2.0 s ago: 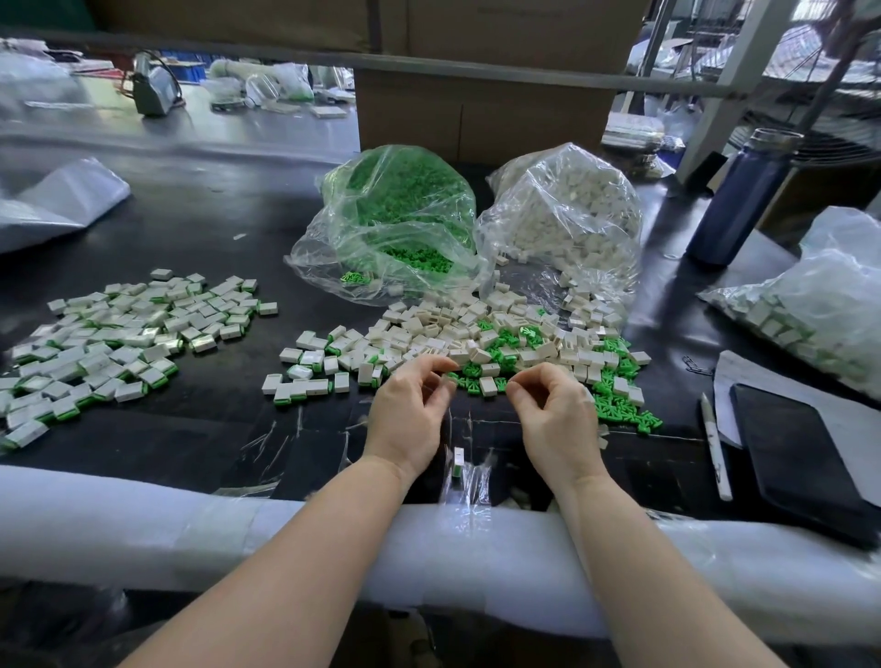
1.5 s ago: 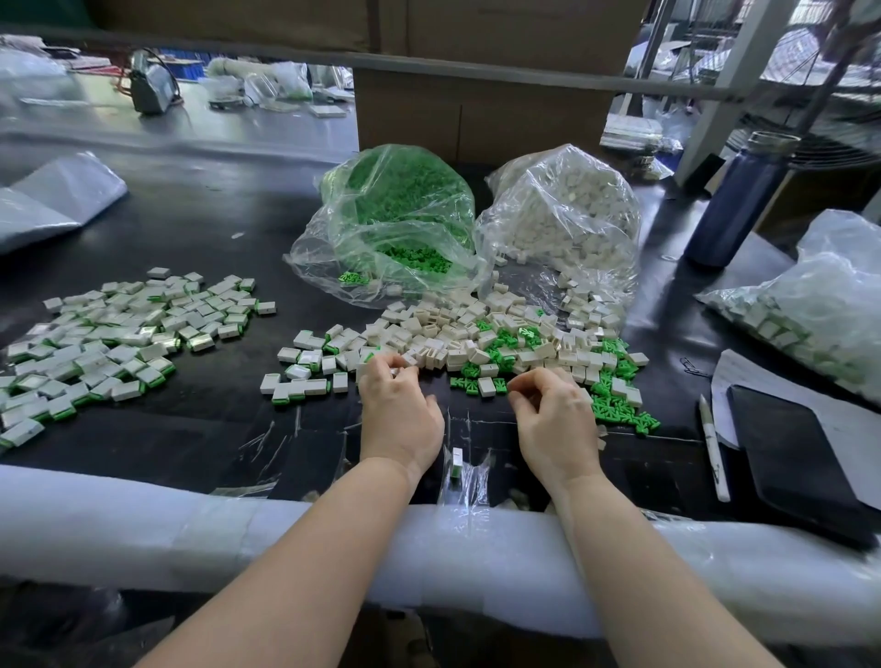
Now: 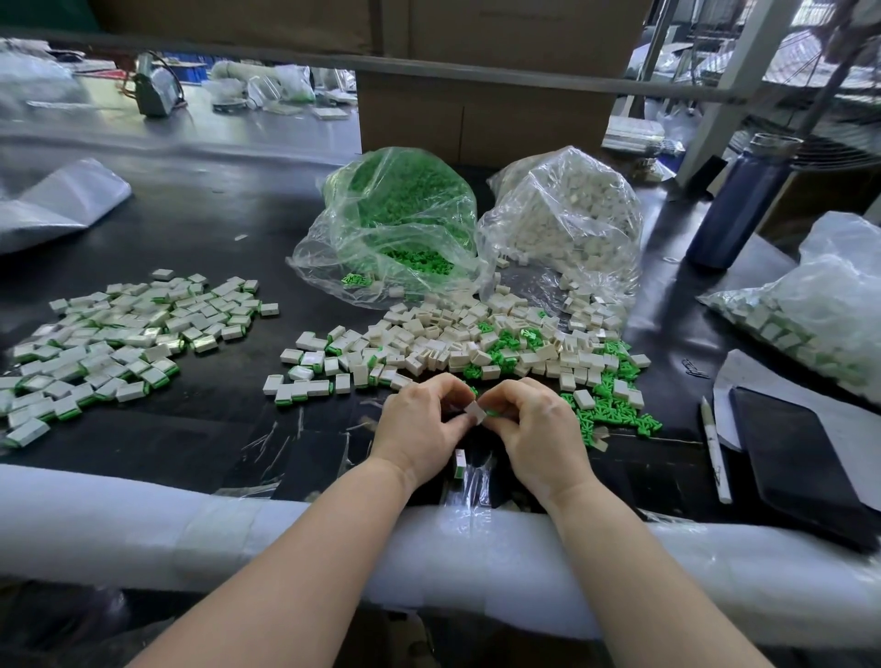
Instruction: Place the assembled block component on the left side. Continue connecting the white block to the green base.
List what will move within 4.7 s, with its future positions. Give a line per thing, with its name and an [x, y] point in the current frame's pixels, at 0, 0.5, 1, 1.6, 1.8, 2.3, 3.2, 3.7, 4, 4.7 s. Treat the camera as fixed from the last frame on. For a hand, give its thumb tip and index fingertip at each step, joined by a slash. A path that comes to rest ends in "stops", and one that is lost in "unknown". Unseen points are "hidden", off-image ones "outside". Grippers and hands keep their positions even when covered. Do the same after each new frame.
left hand: [481, 407]/[476, 400] [472, 396]/[484, 391] [480, 399]/[485, 394] [478, 403]/[490, 396] [477, 408]/[489, 400] [480, 412]/[490, 403] [477, 410]/[482, 414] [484, 404]/[491, 400] [475, 403]/[486, 399] [488, 418]/[502, 408]
right hand: [478, 409]/[476, 402] [483, 404]/[479, 400] [487, 393]/[487, 389] [486, 398]/[480, 398] [483, 403]/[482, 397] [479, 410]/[483, 405] [478, 409]/[478, 416] [475, 402]/[480, 406] [481, 390]/[480, 398] [472, 396]/[462, 408]

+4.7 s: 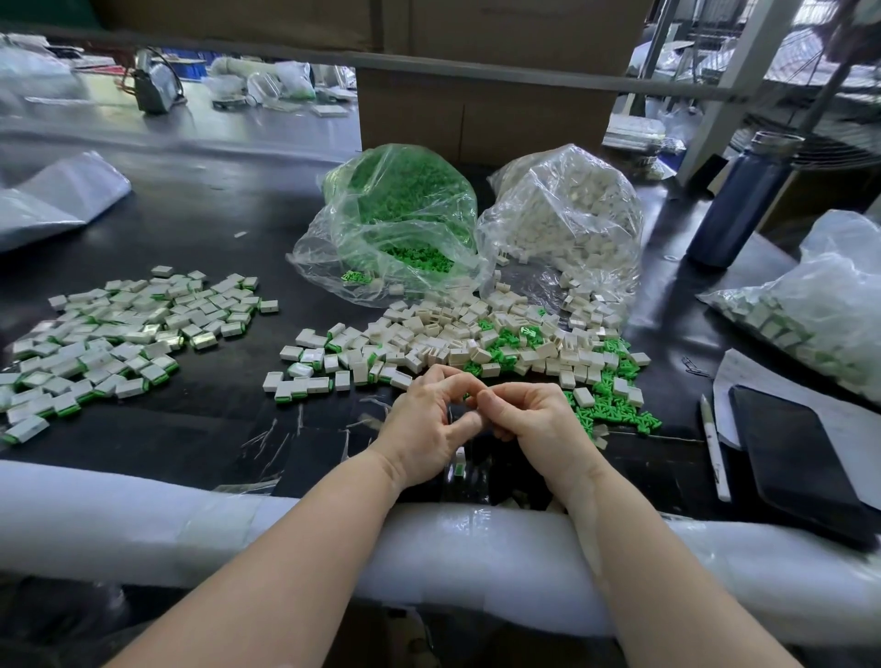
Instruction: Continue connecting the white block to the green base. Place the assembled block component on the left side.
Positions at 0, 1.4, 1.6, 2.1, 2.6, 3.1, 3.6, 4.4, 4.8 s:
small white block: hidden [466, 395] hidden hidden hidden [387, 371] stops
small green base: hidden [476, 395] hidden hidden hidden [384, 379] stops
small white block: [584, 397] [584, 397] [571, 394] [540, 388] [508, 382] [462, 390] [460, 394] [468, 400] [465, 387]
small green base: hidden hidden [467, 390] [467, 390] [467, 390] hidden hidden [491, 392] [489, 386]
left hand: [488, 415]/[501, 405] [478, 398]/[482, 383] [450, 381]/[460, 367] [441, 387]/[420, 355] [447, 385]/[448, 363] [461, 387]/[464, 375] [460, 388]/[475, 377] [475, 397]/[473, 383] [470, 389]/[478, 378]
right hand: [472, 394]/[462, 405] [486, 389]/[486, 391] [519, 379]/[517, 382] [584, 384]/[591, 394] [509, 377]/[509, 371] [485, 389]/[465, 365] [486, 391]/[477, 378] [493, 387]/[491, 376] [491, 388]/[492, 383]

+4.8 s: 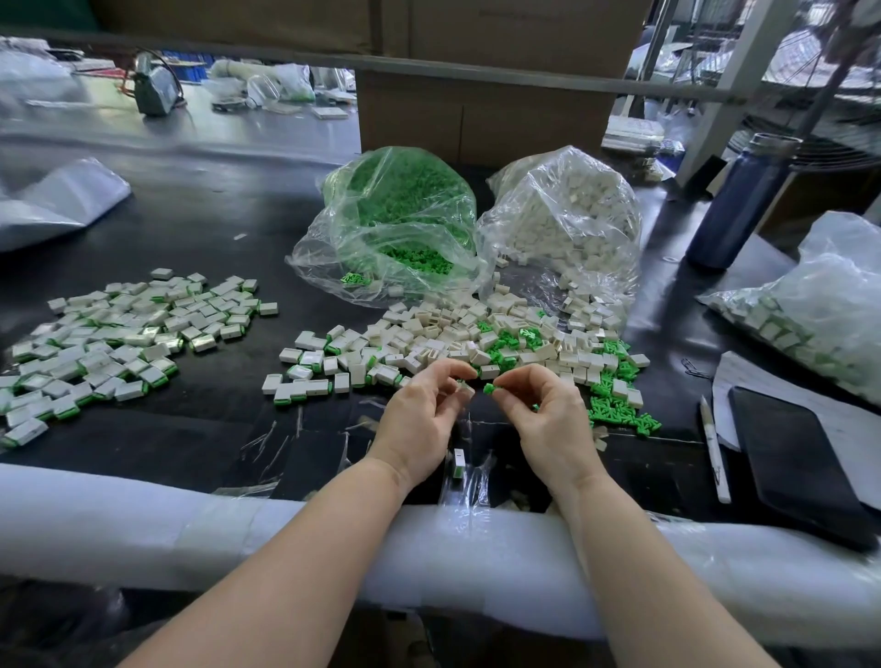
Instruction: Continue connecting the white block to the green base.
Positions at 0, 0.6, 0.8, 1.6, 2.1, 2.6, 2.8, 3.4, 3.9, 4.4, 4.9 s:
small white block: [464, 390] [475, 399] [477, 402] [477, 419] [474, 410] [478, 401] [477, 405] [476, 415] [478, 418] [478, 405] [480, 404]
small green base: [489, 388] [484, 396] [483, 399] [483, 413] [484, 406] [485, 398] [483, 402] [482, 414] [483, 408] [483, 402] [484, 397]
left hand: [469, 391]/[477, 380] [477, 399]/[479, 389] [475, 400]/[482, 392] [474, 414]/[484, 414] [486, 416]/[492, 400] [477, 397]/[487, 397] [476, 401]/[487, 409] [478, 409]/[486, 420] [479, 412]/[486, 418] [488, 412]/[488, 389] [477, 398]/[483, 395]
right hand: [490, 390]/[491, 385] [486, 396]/[485, 392] [483, 397]/[482, 398] [482, 416]/[485, 409] [483, 403]/[486, 399] [486, 391]/[484, 398] [483, 395]/[482, 404] [480, 400]/[482, 414] [483, 407]/[483, 417] [488, 393]/[485, 388] [482, 394]/[482, 401]

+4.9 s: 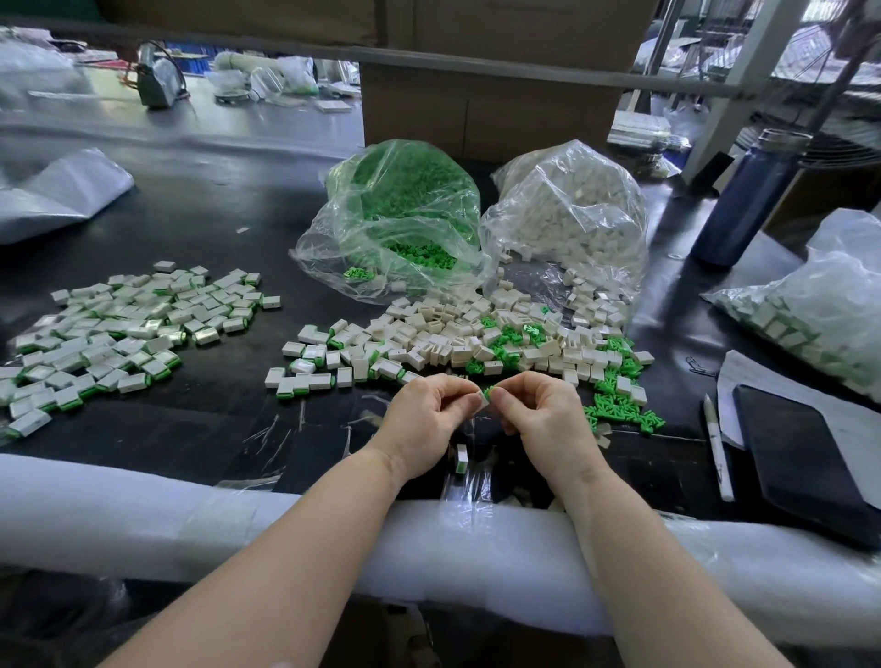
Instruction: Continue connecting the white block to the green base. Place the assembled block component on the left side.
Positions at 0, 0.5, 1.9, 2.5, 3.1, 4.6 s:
left hand: [480, 394]/[486, 391] [480, 408]/[484, 406] [488, 413]/[504, 402] [492, 417]/[505, 407] [486, 396]/[491, 392] [447, 385]/[444, 362]
right hand: [485, 389]/[486, 397] [480, 408]/[481, 418] [476, 394]/[464, 398] [477, 404]/[470, 407] [488, 387]/[486, 386] [548, 383]/[539, 378]

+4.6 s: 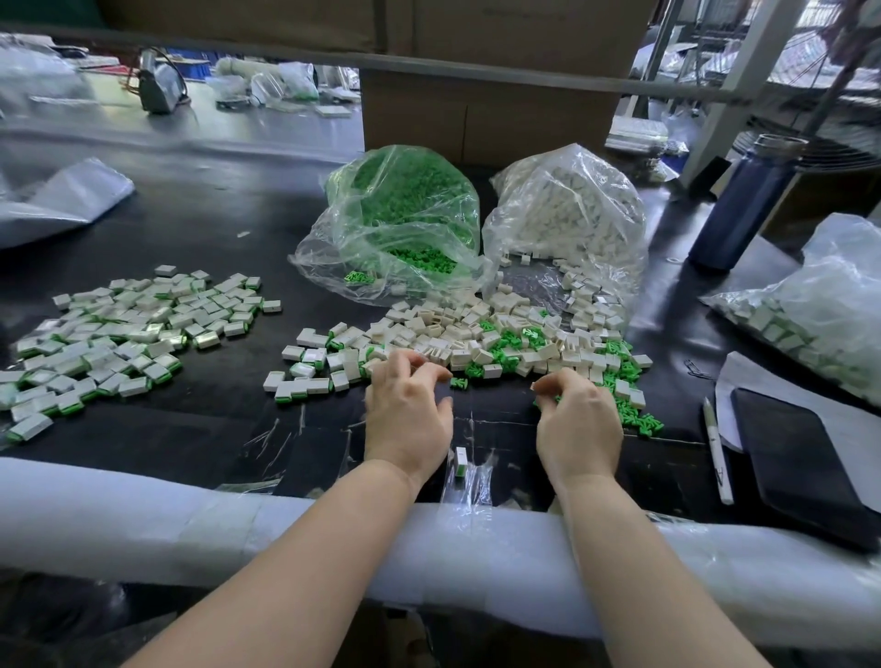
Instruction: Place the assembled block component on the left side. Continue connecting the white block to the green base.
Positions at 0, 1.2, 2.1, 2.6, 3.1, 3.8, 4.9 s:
small white block: hidden [462, 390] [477, 400] [479, 403] [478, 420] [478, 396] [478, 416]
small green base: [460, 383] [477, 401] [487, 395] [485, 397] [485, 397] [484, 396] [482, 415]
left hand: [446, 389]/[443, 366] [464, 386]/[463, 385] [483, 397]/[487, 395] [481, 400]/[487, 393] [479, 411]/[492, 412] [477, 388]/[485, 398] [476, 406]/[478, 420]
right hand: [547, 386]/[537, 381] [475, 396]/[482, 390] [489, 394]/[486, 391] [489, 395]/[480, 390] [482, 414]/[487, 405] [485, 395]/[485, 394] [483, 412]/[483, 420]

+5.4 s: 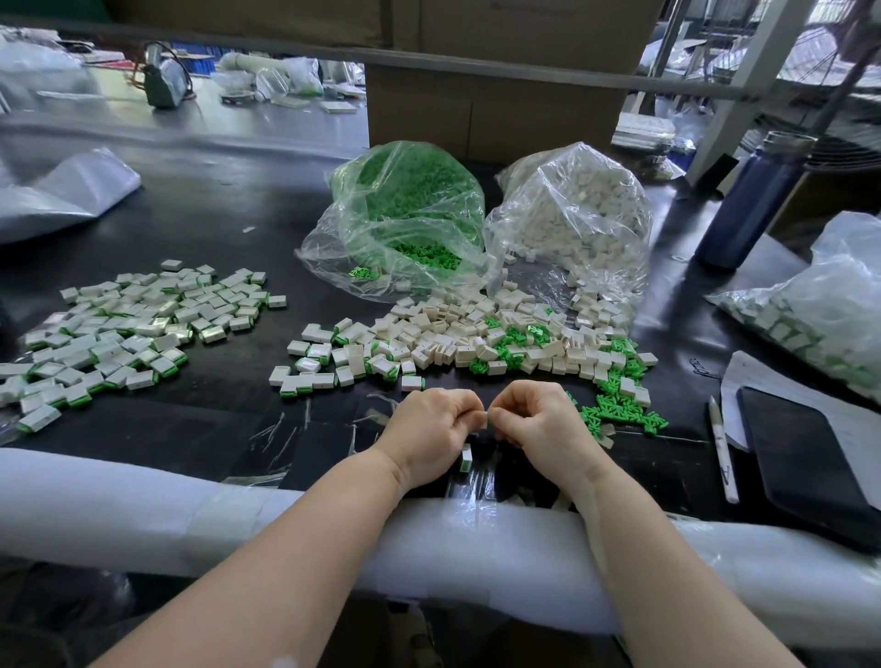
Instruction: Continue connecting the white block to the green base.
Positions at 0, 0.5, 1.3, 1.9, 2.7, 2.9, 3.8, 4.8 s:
left hand: [483, 410]/[484, 418] [490, 402]/[496, 384] [481, 406]/[489, 411] [482, 406]/[488, 414] [484, 407]/[489, 412] [483, 393]/[498, 389] [492, 410]/[489, 384] [485, 398]/[489, 397]
right hand: [488, 412]/[487, 420] [493, 393]/[492, 389] [486, 402]/[488, 414] [487, 403]/[489, 416] [489, 404]/[490, 416] [493, 388]/[489, 400] [497, 388]/[495, 381] [488, 397]/[486, 407]

